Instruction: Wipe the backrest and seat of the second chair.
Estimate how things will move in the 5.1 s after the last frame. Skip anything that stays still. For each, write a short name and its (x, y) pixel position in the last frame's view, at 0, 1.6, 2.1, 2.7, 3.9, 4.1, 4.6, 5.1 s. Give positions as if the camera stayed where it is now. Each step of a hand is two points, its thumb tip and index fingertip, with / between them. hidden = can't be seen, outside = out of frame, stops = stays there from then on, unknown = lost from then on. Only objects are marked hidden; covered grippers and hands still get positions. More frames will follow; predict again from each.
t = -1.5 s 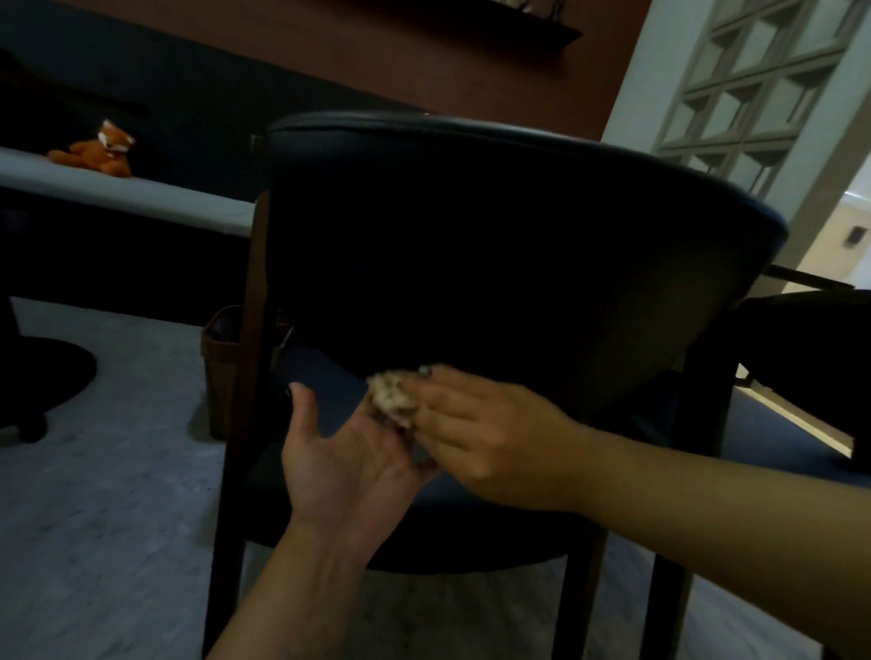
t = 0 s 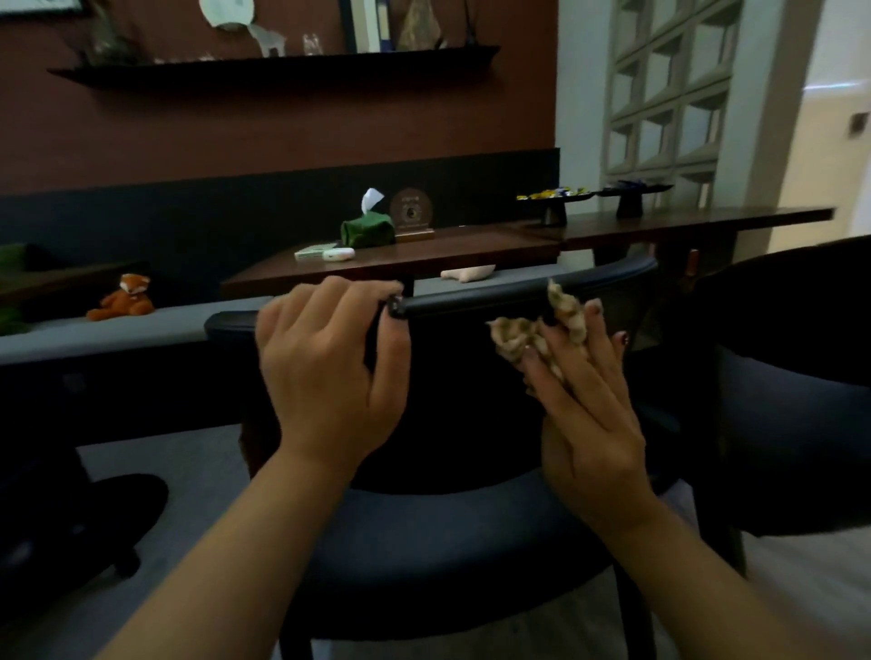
beige checkered cloth: (536, 335) (318, 522) (409, 392) (405, 465) (527, 431) (579, 344) (664, 273) (624, 349)
left hand: (387, 298)/(397, 289) (373, 298)/(387, 285) (299, 287)/(331, 320) (294, 289)/(327, 320) (307, 283)/(338, 328) (482, 272)/(467, 310) (539, 291)/(511, 283) (541, 292)/(509, 285)
right hand: (549, 376)/(539, 335) (322, 514)/(302, 488) (413, 432)/(381, 400) (423, 492)/(403, 476) (528, 468)/(522, 426) (568, 384)/(580, 330) (646, 313)/(655, 276) (620, 374)/(631, 335)

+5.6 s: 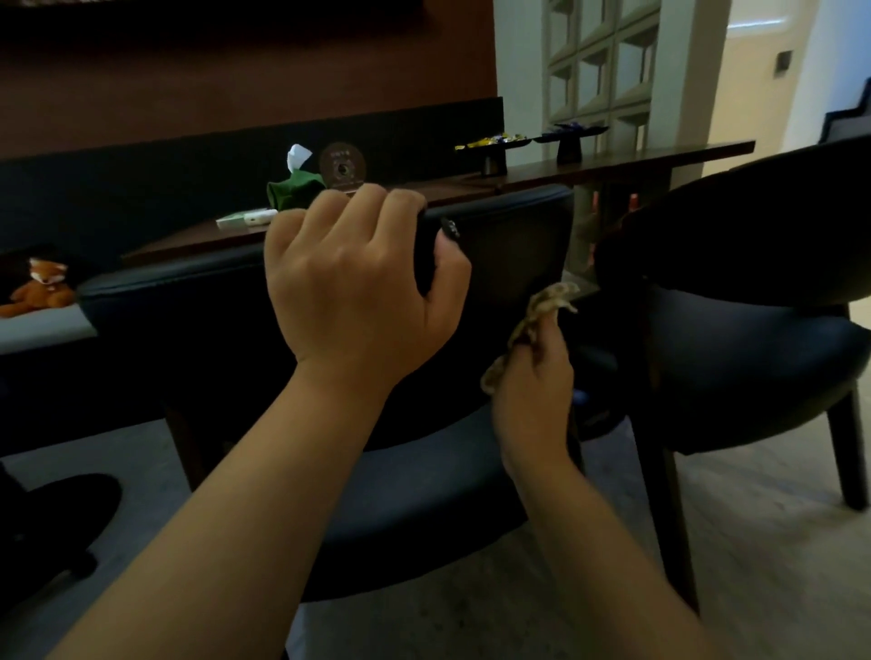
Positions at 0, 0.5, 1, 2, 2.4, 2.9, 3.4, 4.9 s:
beige checkered cloth: (533, 327) (521, 368) (524, 321) (349, 428) (289, 572) (302, 622) (346, 619) (327, 647)
left hand: (432, 218)/(403, 220) (408, 196)/(396, 235) (350, 343)/(239, 240) (238, 477)/(171, 419) (246, 591)/(252, 556) (280, 600)/(277, 580) (335, 659)/(335, 604) (286, 631)/(277, 622)
right hand: (522, 343)/(516, 307) (496, 395)/(512, 363) (479, 378)/(514, 335) (365, 464)/(339, 439) (313, 564)/(300, 539) (305, 605)/(313, 576) (362, 560)/(348, 557) (346, 623)/(349, 614)

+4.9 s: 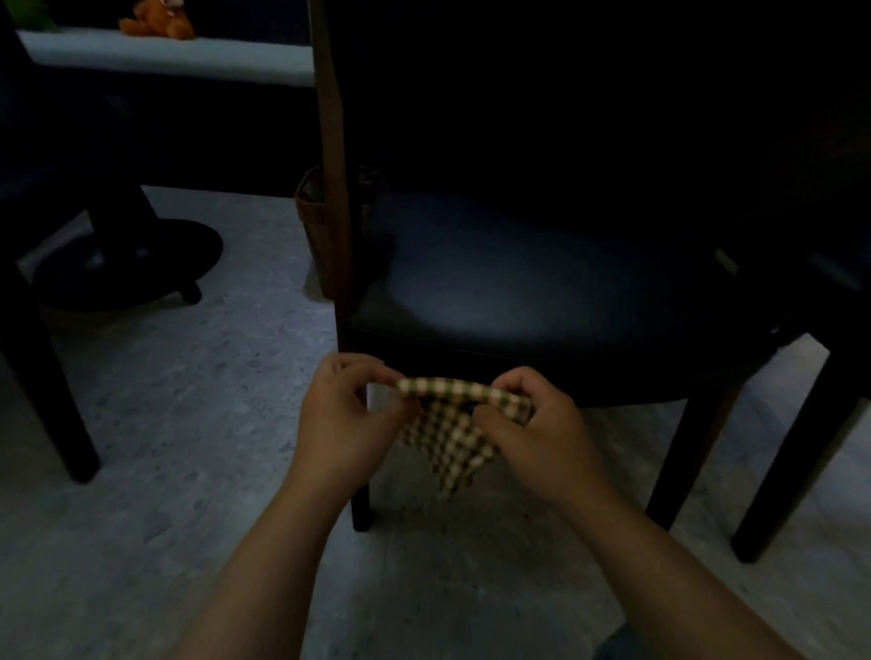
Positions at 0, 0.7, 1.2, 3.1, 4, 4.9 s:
beige checkered cloth: (453, 425) (381, 286) (371, 317) (721, 372) (416, 289) (671, 331)
left hand: (410, 395)/(408, 382) (312, 384)/(315, 372) (326, 392)/(334, 379) (467, 341)/(467, 346) (361, 339)/(446, 346) (457, 341)/(466, 351)
right hand: (475, 412)/(486, 404) (362, 327)/(352, 308) (377, 395)/(368, 377) (676, 375)/(728, 366) (395, 317)/(372, 258) (661, 379)/(635, 349)

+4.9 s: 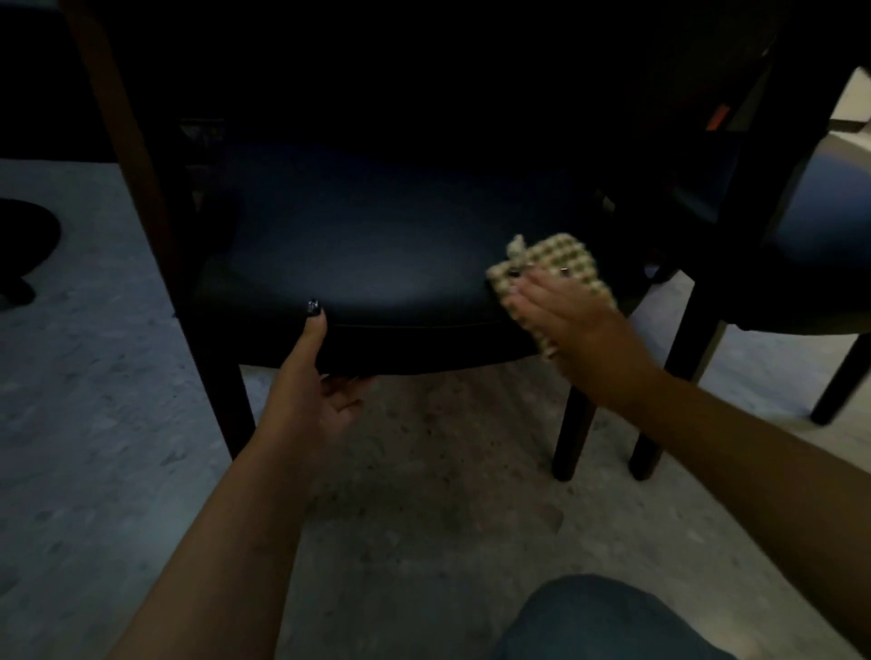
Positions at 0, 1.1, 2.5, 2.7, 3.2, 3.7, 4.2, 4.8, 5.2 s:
beige checkered cloth: (551, 279) (463, 248) (405, 251) (578, 242) (589, 340) (424, 401) (444, 285) hidden outside
left hand: (325, 316)/(341, 325) (322, 314)/(350, 321) (324, 314)/(345, 319) (321, 316)/(349, 329) (321, 313)/(332, 339) (312, 309)/(328, 331) (319, 238)/(336, 255) unknown
right hand: (545, 330)/(519, 301) (416, 263)/(409, 243) (420, 291)/(365, 258) (559, 274)/(543, 251) (580, 348)/(572, 345) (452, 370)/(412, 374) (461, 257)/(411, 211) unknown

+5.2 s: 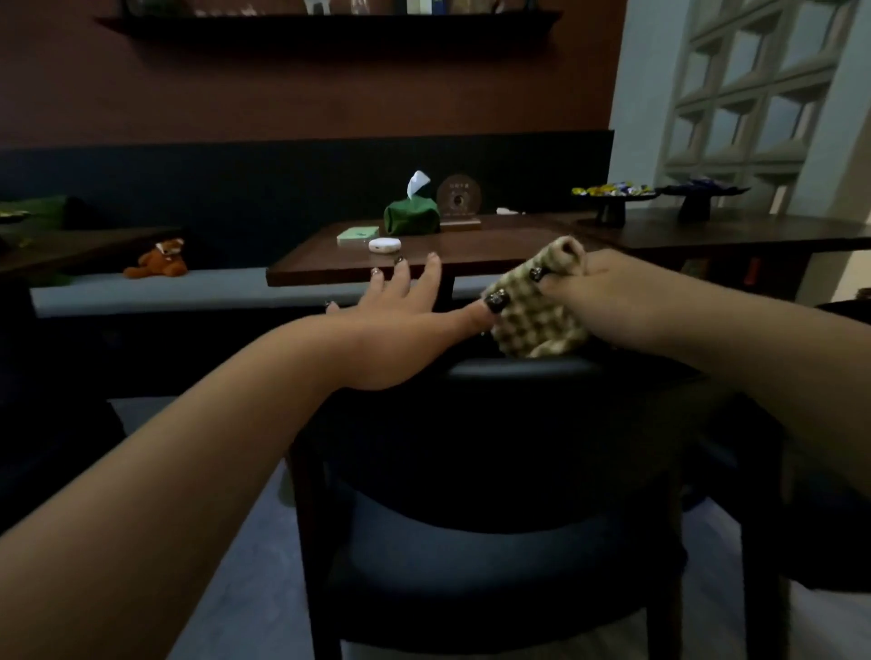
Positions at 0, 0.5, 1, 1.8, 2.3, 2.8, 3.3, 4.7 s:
beige checkered cloth: (536, 305) (529, 350) (528, 338) (529, 365) (528, 385) (392, 441) (368, 397) (378, 420)
left hand: (493, 309)/(454, 253) (497, 335)/(443, 275) (473, 346)/(431, 298) (441, 339)/(410, 304) (331, 364)/(283, 349) (329, 356)/(291, 348) (326, 353)/(295, 347) (325, 357)/(296, 355)
right hand: (531, 276)/(539, 310) (537, 330)/(508, 350) (525, 334)/(512, 337) (531, 359)/(535, 373) (526, 370)/(521, 394) (396, 426)/(400, 457) (353, 393)/(338, 398) (387, 423)/(388, 443)

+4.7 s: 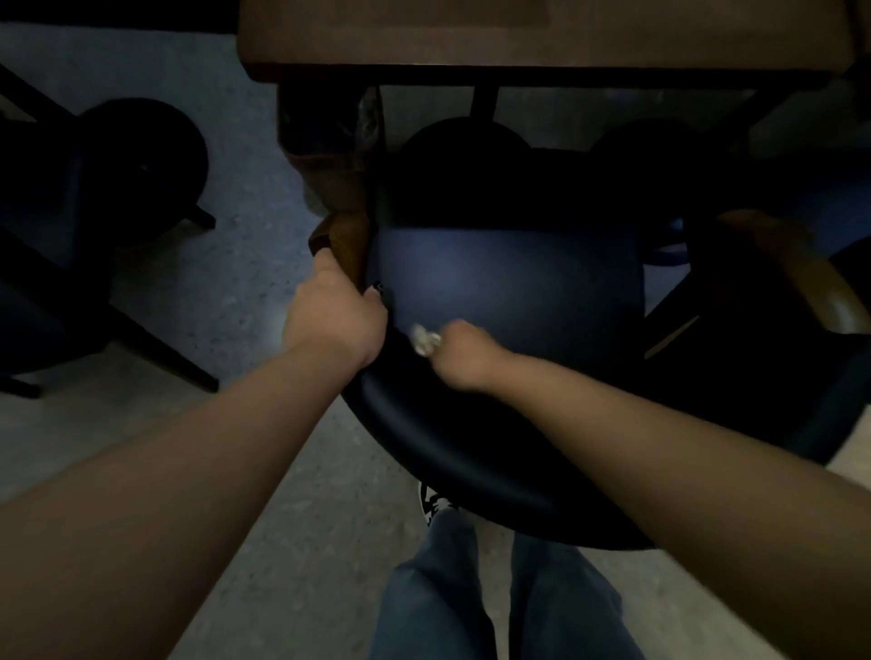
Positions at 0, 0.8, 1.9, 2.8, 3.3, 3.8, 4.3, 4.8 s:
beige checkered cloth: (426, 340) (672, 338) (637, 345) (552, 384) (392, 344) (557, 383) (722, 258) (732, 280)
black padded chair with wooden arms: (544, 361) (544, 361) (544, 361) (544, 361) (544, 361) (544, 361) (544, 361) (582, 362)
left hand: (369, 283)/(331, 257) (368, 295)/(327, 230) (370, 294)/(329, 229) (368, 294)/(332, 230) (363, 282)/(328, 227) (395, 304)/(343, 214) (636, 318)/(556, 272) (692, 332)/(662, 326)
right hand: (435, 350)/(436, 366) (682, 335)/(690, 333) (666, 345)/(642, 353) (565, 387)/(573, 405) (401, 354)/(394, 373) (572, 385)/(582, 398) (729, 281)/(740, 228) (759, 266)/(728, 260)

